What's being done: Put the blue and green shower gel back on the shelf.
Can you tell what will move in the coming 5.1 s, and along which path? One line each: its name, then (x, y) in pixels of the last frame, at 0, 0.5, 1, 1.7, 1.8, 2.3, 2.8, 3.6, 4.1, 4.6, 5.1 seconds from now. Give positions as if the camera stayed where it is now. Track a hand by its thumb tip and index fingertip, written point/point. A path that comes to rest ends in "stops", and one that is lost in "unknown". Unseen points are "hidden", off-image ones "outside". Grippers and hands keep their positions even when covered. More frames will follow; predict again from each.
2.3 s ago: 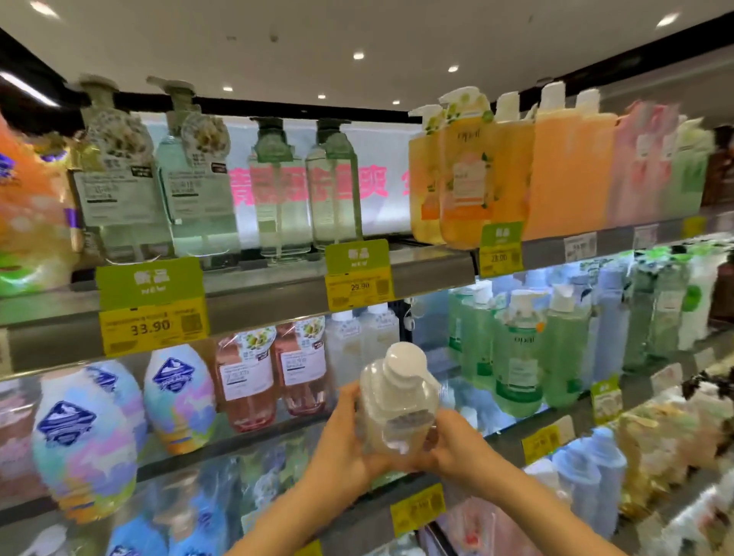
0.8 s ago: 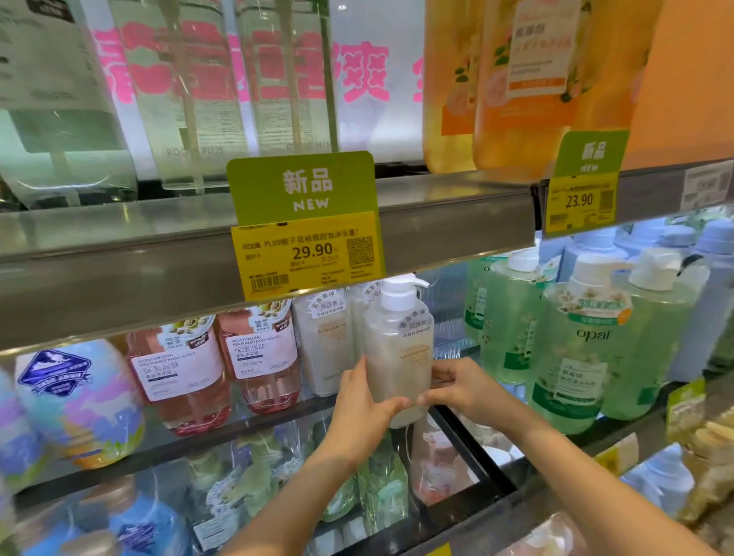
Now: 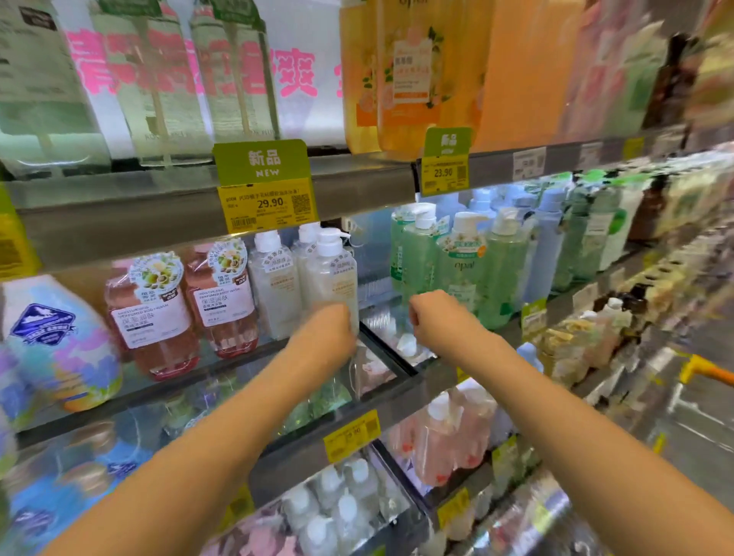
left hand: (343, 328)/(343, 333) outside outside outside outside outside outside/(626, 530) unknown
right hand: (425, 318)/(419, 325) outside outside outside outside outside outside unknown

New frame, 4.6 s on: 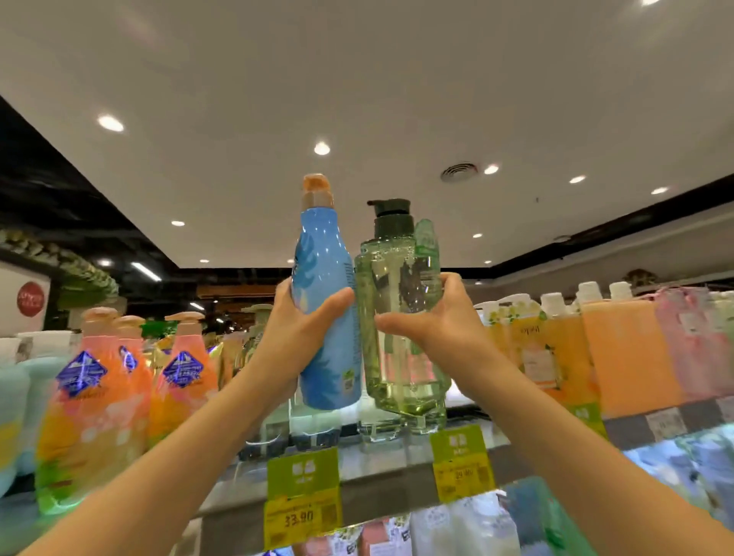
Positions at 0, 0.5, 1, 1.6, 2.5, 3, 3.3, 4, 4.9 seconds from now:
blue shower gel bottle with tan pump: (326, 300) (359, 335) (356, 379) (350, 384) (352, 381) (338, 370) (260, 330) outside outside
clear green shower gel bottle with dark pump: (400, 319) (421, 337) (418, 383) (419, 383) (441, 375) (440, 370) (440, 370) (440, 370) hidden
left hand: (361, 298)/(333, 278) (386, 330)/(358, 314) (389, 373)/(337, 355) (378, 406)/(344, 377) (375, 412)/(337, 378) (332, 405)/(330, 378) (251, 386)/(255, 343) outside outside
right hand: (371, 319)/(408, 281) (397, 337)/(433, 307) (394, 385)/(441, 353) (400, 399)/(437, 374) (414, 386)/(454, 344) (346, 399)/(349, 378) (272, 375)/(278, 345) outside outside

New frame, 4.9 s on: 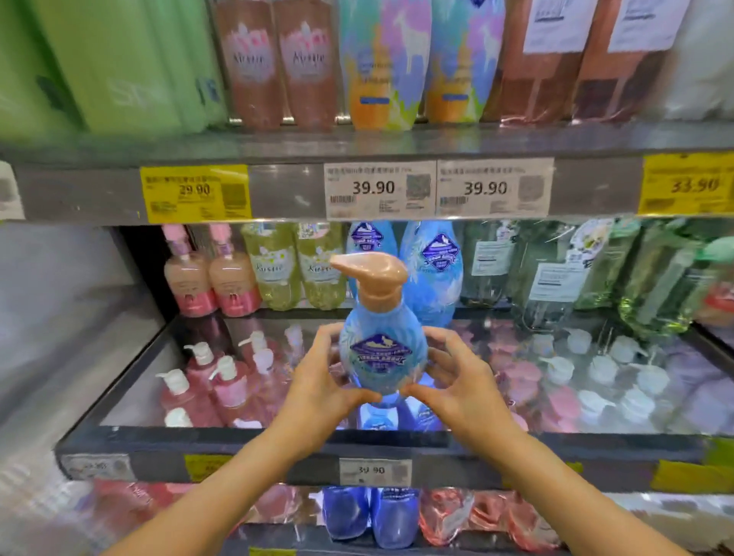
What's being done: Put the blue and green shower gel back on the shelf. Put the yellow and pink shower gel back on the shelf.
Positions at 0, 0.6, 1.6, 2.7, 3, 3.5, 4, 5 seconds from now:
blue shower gel bottle with tan pump: (383, 342) (382, 298) (373, 278) hidden hidden hidden hidden (337, 263)
left hand: (377, 405)/(358, 342) (380, 353)/(364, 303) (371, 317)/(346, 298) unknown
right hand: (398, 390)/(409, 340) (398, 343)/(410, 329) (398, 312)/(410, 317) unknown

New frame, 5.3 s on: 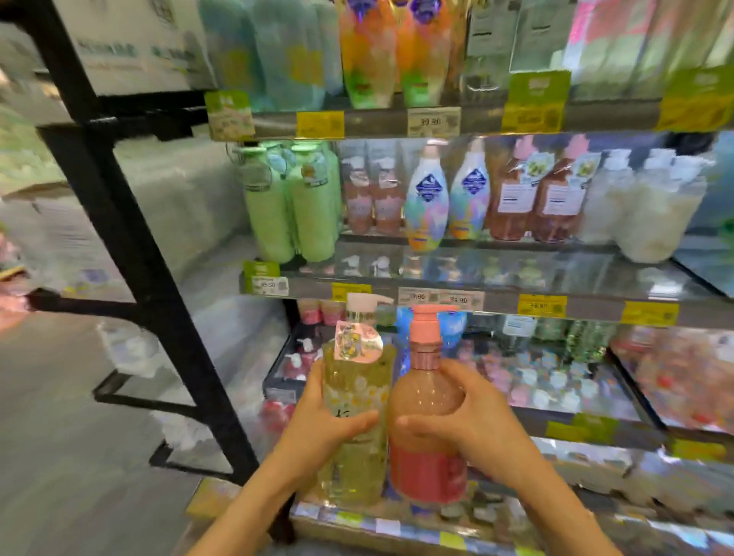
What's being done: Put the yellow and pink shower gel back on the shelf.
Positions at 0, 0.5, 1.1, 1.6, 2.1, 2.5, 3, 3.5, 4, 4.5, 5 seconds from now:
yellow Kustie shower gel bottle: (357, 407) (359, 357) (362, 338) (363, 338) (363, 336) (372, 323) (377, 313) stops
round peach-pink shower gel bottle with pink pump: (427, 424) (408, 356) (388, 339) (384, 349) (387, 352) (387, 353) (386, 350) (387, 350) (386, 351) (343, 351) (311, 332)
left hand: (383, 418)/(351, 354) (382, 372)/(356, 326) (365, 366)/(362, 333) (370, 358)/(362, 325) (372, 363)/(356, 335) (379, 346)/(363, 323) (384, 334)/(367, 315) (386, 331)/(368, 312) (382, 358)/(376, 328) (348, 371)/(341, 344) (305, 354)/(305, 330)
right hand: (390, 434)/(414, 366) (383, 370)/(403, 326) (378, 358)/(392, 330) (374, 361)/(388, 338) (379, 364)/(395, 340) (378, 365)/(395, 339) (378, 362)/(397, 338) (379, 362)/(397, 336) (386, 377)/(400, 338) (353, 379)/(358, 360) (314, 352)/(326, 340)

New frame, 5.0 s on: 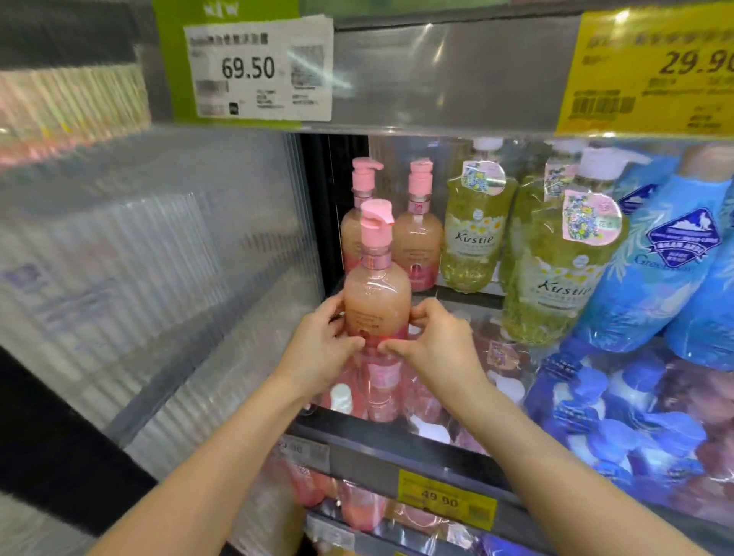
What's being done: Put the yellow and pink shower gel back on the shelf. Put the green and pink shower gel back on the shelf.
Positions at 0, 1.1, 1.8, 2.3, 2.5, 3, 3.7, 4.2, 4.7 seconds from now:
round peach-pink shower gel bottle with pink pump: (377, 296) (348, 259) (377, 237) stops
left hand: (356, 346)/(358, 293) (338, 302)/(339, 271) unknown
right hand: (377, 345)/(405, 319) (355, 303)/(380, 285) unknown

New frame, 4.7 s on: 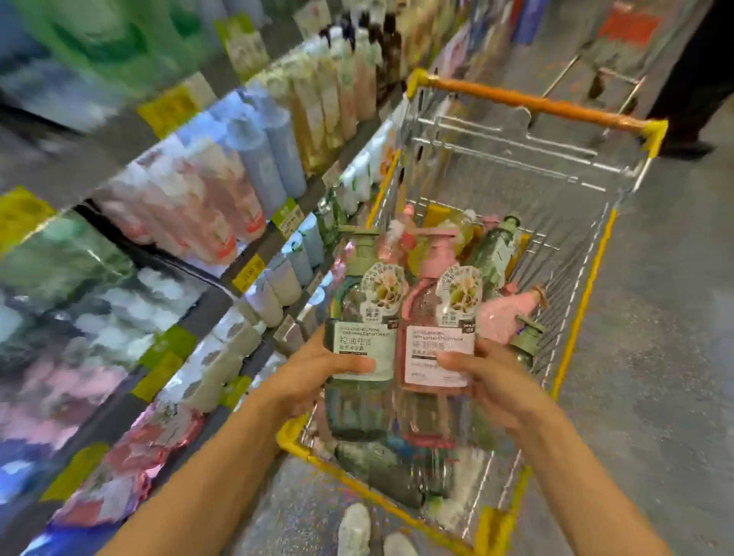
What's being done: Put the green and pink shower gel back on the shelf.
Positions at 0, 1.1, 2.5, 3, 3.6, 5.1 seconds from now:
green labelled shower gel bottle with olive pump: (362, 350) hidden outside outside outside outside
clear pink shower gel bottle with white label: (437, 350) hidden outside outside outside outside

